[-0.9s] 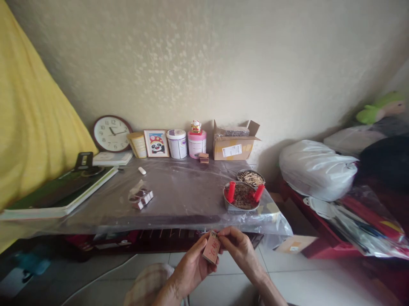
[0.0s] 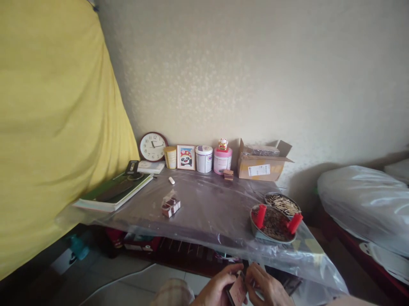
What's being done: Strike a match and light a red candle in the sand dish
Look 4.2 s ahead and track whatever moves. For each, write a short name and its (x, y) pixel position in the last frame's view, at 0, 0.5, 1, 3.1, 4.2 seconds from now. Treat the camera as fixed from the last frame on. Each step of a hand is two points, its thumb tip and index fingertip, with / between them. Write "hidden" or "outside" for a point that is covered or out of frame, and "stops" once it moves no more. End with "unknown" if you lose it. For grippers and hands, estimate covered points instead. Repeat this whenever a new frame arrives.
small brown matchbox: (237, 292) (233, 272) (231, 259) (235, 256) (213, 263)
wooden match: hidden (249, 262) (238, 269) hidden (288, 234)
left hand: (234, 276)/(244, 267) (226, 259)/(231, 251) (223, 253)/(228, 244) (232, 252)/(232, 251) (203, 262)/(207, 260)
right hand: (250, 282)/(249, 288) (253, 267)/(252, 267) (242, 274)/(242, 277) unknown

